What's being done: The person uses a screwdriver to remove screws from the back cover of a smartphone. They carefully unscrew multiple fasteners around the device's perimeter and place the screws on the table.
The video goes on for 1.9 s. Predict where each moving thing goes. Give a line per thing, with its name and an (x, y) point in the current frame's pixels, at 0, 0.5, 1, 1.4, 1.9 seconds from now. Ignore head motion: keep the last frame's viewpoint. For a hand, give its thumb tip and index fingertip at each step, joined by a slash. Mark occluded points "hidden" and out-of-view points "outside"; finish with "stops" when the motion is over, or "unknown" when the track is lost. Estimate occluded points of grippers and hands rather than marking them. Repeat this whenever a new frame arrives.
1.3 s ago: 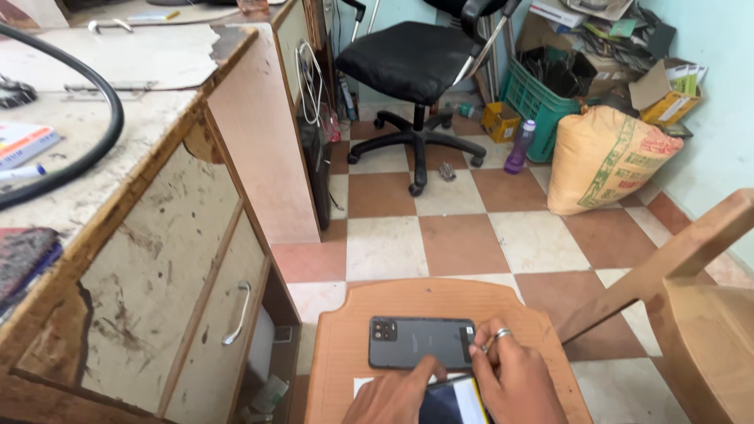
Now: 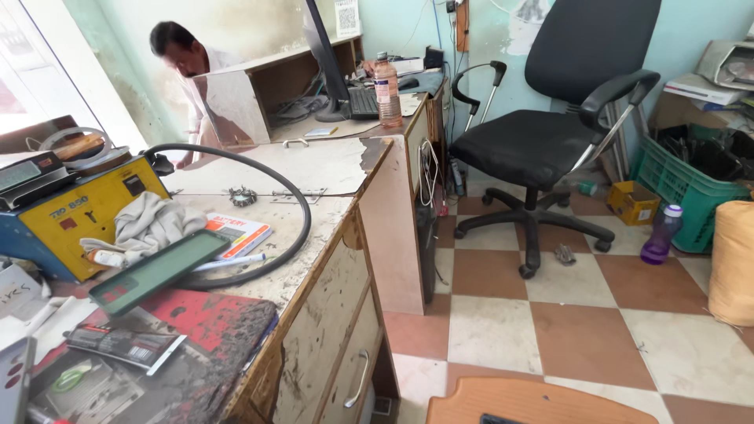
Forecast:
small black SIM tray: hidden hidden hidden (465, 415) (439, 423)
left hand: outside/(438, 423) outside/(439, 420) outside/(441, 416) outside/(437, 403) outside/(415, 407)

